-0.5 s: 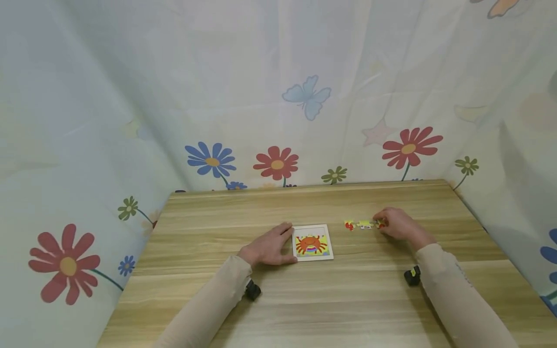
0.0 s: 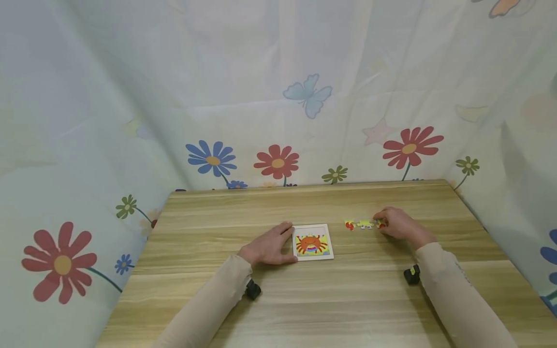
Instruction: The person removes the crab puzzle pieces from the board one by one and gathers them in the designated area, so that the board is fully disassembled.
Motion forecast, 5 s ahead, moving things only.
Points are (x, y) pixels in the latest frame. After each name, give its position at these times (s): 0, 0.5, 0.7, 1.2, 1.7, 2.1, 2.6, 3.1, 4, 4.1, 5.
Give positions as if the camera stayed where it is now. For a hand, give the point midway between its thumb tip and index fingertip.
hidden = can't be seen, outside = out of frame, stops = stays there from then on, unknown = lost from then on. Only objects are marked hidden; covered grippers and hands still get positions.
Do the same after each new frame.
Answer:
right hand: (368, 223) (367, 221) (362, 219) (347, 217) (327, 218) (313, 223) (303, 227) (296, 232) (294, 239) (294, 238) (292, 235)

